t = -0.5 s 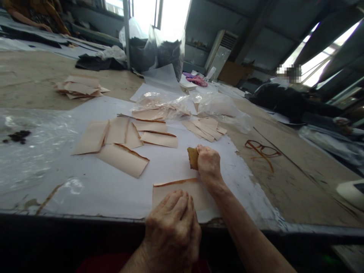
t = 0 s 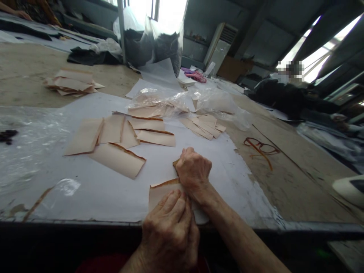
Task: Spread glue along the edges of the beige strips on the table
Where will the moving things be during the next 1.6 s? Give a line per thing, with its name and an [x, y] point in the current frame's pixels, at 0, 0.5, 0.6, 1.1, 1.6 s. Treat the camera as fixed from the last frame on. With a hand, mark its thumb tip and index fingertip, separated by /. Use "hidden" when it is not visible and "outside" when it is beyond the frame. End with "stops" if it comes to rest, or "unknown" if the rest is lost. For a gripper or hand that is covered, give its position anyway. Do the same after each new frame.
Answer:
flat brown glue spreader: [177, 166] [183, 175] [180, 173] [200, 162] [197, 175]
right hand: [186, 149]/[187, 156] [192, 156]/[192, 162] [188, 157]/[189, 163] [205, 148]/[199, 158] [204, 160]/[204, 165]

